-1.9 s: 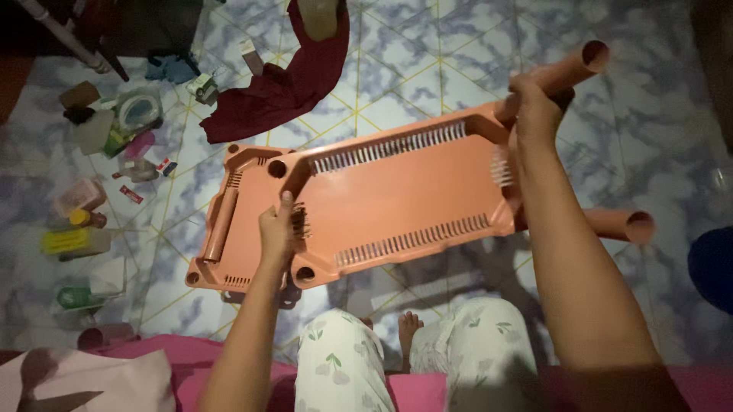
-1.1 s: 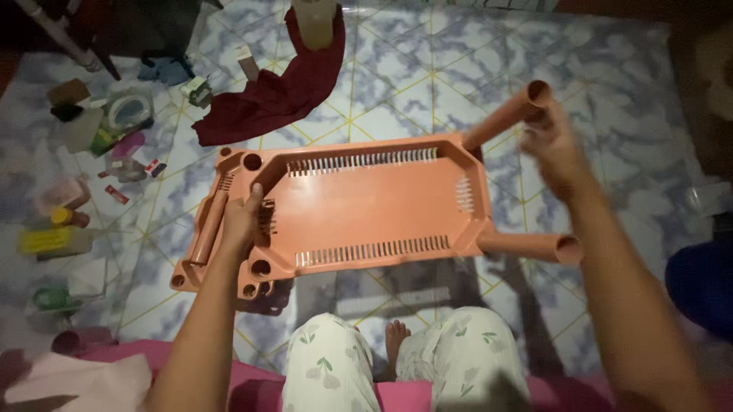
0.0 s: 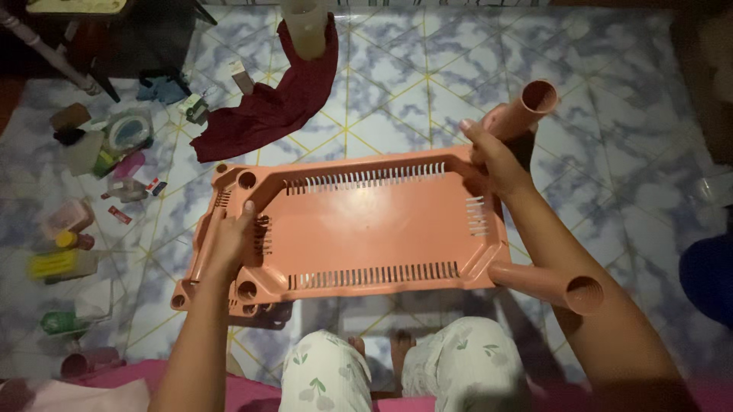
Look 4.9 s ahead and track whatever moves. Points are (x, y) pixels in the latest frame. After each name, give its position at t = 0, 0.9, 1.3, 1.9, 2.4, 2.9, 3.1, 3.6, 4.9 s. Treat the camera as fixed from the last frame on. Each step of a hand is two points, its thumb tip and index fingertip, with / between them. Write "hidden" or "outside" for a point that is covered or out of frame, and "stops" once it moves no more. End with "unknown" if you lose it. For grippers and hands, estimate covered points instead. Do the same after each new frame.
peach plastic rack tray: (366, 229) (356, 230) (367, 255) (370, 247) (367, 237) (375, 266) (367, 242) (366, 243) (374, 265)
peach plastic tube: (513, 118) (499, 109) (505, 127) (505, 116) (508, 120) (533, 158) (502, 114) (505, 131) (528, 174)
peach plastic tube: (546, 285) (534, 277) (544, 337) (551, 309) (555, 289) (543, 384) (549, 292) (543, 292) (544, 351)
left hand: (248, 204)/(256, 228) (238, 209)/(236, 201) (241, 219)/(231, 202) (246, 222)/(241, 218) (251, 221)/(250, 230) (247, 220)/(238, 199) (248, 219)/(239, 206) (248, 226)/(255, 241) (249, 222)/(239, 216)
right hand: (465, 130)/(483, 134) (452, 118)/(463, 126) (474, 180)/(489, 167) (467, 146)/(475, 142) (466, 125)/(473, 132) (545, 183)/(516, 187) (457, 139)/(469, 140) (465, 143)/(479, 148) (551, 187)/(503, 185)

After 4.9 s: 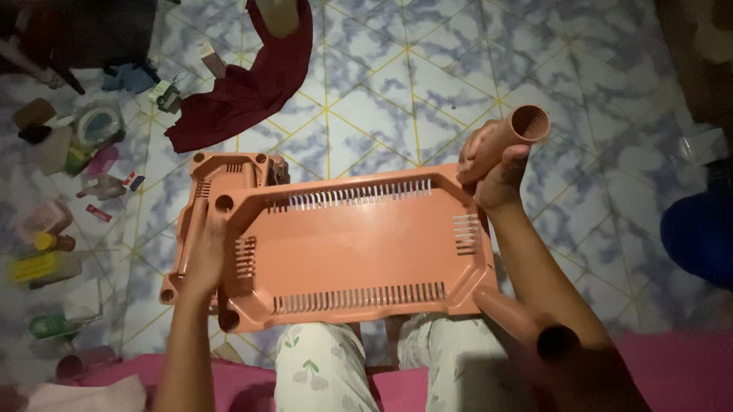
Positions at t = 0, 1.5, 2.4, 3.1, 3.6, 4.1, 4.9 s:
peach plastic rack tray: (353, 250) (357, 269) (364, 296) (360, 298) (370, 292) (365, 302) (361, 298)
peach plastic tube: (502, 144) (517, 138) (502, 164) (513, 162) (520, 164) (507, 164) (523, 180)
peach plastic tube: (525, 322) (559, 334) (562, 347) (567, 354) (561, 374) (557, 351) (536, 374)
left hand: (222, 215)/(214, 209) (442, 181)/(428, 179) (435, 192)/(421, 209) (438, 199)/(425, 210) (440, 212)/(431, 210) (441, 205)/(431, 212) (444, 212)/(442, 204)
right hand: (524, 156)/(478, 157) (541, 151)/(492, 158) (529, 169)/(482, 181) (470, 170)/(483, 176) (521, 189)/(507, 208) (472, 187)/(483, 184) (580, 186)/(494, 185)

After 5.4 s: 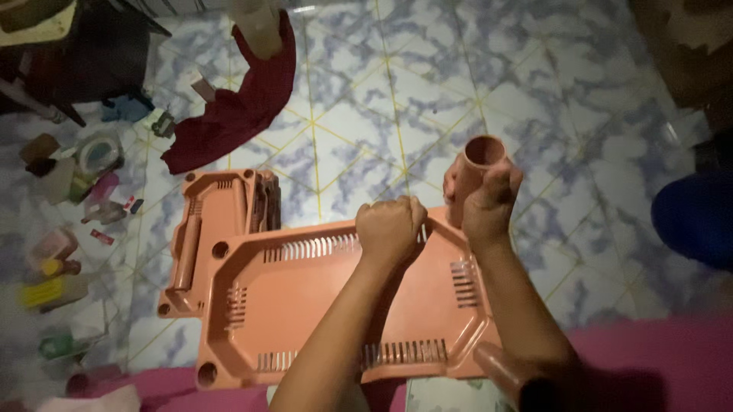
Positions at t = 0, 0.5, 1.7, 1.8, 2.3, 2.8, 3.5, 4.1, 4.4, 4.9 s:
peach plastic rack tray: (347, 300) (352, 293) (243, 278) (219, 290) (103, 323) (85, 322) (94, 322) (237, 260) (291, 250) (299, 236)
peach plastic tube: (473, 177) (474, 199) (402, 132) (358, 128) (253, 180) (236, 196) (199, 213) stops
peach plastic tube: (513, 378) (524, 394) (456, 289) (421, 281) (280, 274) (255, 287) (273, 281) (418, 268) (472, 271) (472, 250)
left hand: (421, 209)/(408, 212) (422, 210)/(410, 218) (308, 154)/(299, 175) (270, 162)/(265, 182) (122, 195)/(125, 214) (124, 207)/(126, 226) (142, 198)/(141, 221) (301, 134)/(293, 156) (361, 131)/(350, 154) (369, 139)/(361, 143)
right hand: (507, 171)/(466, 166) (526, 191)/(471, 218) (397, 96)/(408, 83) (346, 115)/(353, 97) (243, 164)/(252, 167) (233, 201)/(236, 209) (235, 185)/(233, 199) (405, 219)/(387, 275) (440, 268)/(440, 280) (455, 262)/(444, 260)

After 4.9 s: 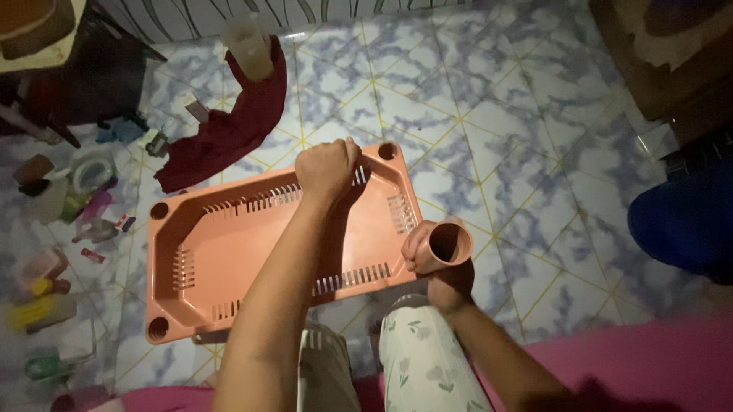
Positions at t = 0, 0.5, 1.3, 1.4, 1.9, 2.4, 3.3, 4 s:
peach plastic rack tray: (286, 244) (269, 250) (24, 357) outside outside (22, 335) (370, 192) (352, 208)
peach plastic tube: (439, 247) (461, 211) (248, 190) (228, 208) (225, 244) hidden hidden (192, 263)
left hand: (350, 152)/(343, 157) (340, 143)/(332, 163) (74, 208)/(70, 234) (31, 222)/(30, 247) (26, 247)/(28, 269) (102, 208)/(101, 230) (216, 187)/(205, 181) (237, 205)/(247, 210)
right hand: (421, 258)/(415, 259) (465, 177)/(431, 230) (258, 170)/(254, 190) (232, 194)/(231, 206) (234, 246)/(239, 241) (218, 206)/(209, 224) (495, 158)/(487, 164) (480, 164)/(472, 166)

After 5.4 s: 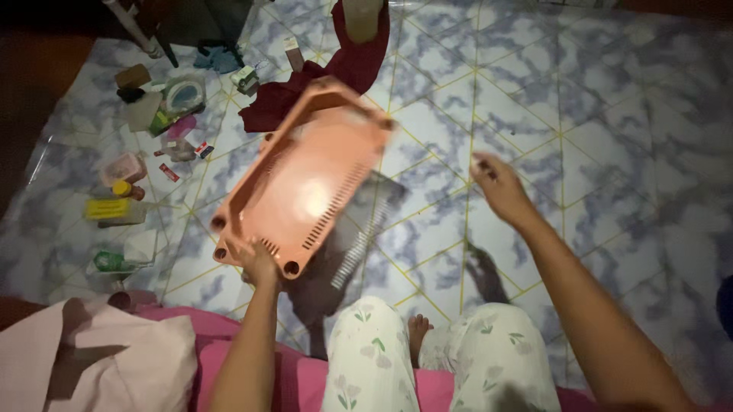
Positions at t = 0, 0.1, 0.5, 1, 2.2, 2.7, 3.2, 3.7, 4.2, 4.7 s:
peach plastic rack tray: (304, 183) (276, 186) (267, 192) (270, 184) (271, 196) (271, 196) (271, 196) (271, 196) (271, 191) (276, 190)
left hand: (257, 237)/(242, 245) (247, 246)/(233, 256) (241, 251)/(243, 259) (240, 245)/(241, 258) (405, 197)/(410, 239) (384, 196)/(420, 264) (373, 193)/(412, 259) (361, 221)/(363, 229) (279, 243)/(250, 253) (261, 248)/(251, 252)
right hand: (472, 168)/(473, 155) (468, 182)/(465, 172) (456, 194)/(449, 196) (451, 198)/(444, 202) (479, 226)/(475, 259) (547, 204)/(525, 266) (554, 201)/(530, 263) (455, 233)/(461, 221) (374, 227)/(370, 207) (378, 231)/(376, 222)

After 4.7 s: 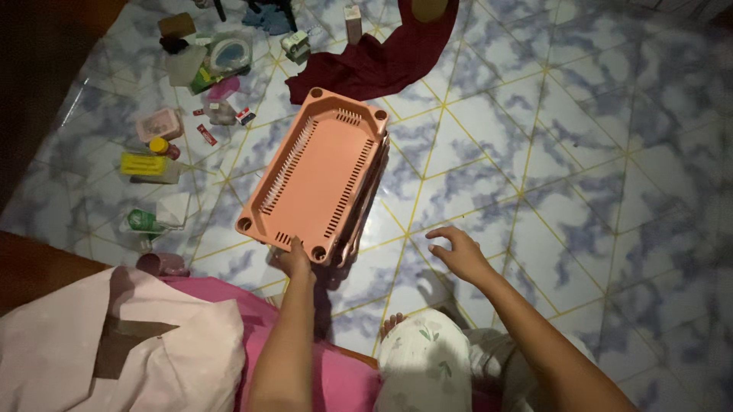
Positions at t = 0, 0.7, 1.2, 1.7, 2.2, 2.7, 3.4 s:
peach plastic rack tray: (317, 177) (315, 183) (374, 182) (551, 271) (555, 232) (556, 249) (503, 245)
left hand: (294, 236)/(281, 237) (270, 248)/(278, 246) (250, 249)/(253, 238) (352, 225)/(346, 201) (389, 204)/(386, 198) (379, 241)/(364, 213) (399, 233)/(398, 225)
right hand: (430, 248)/(428, 236) (431, 242)/(428, 236) (508, 171)/(509, 157) (644, 236)/(649, 231) (654, 280)/(655, 283) (643, 290)/(646, 293) (571, 287)/(567, 286)

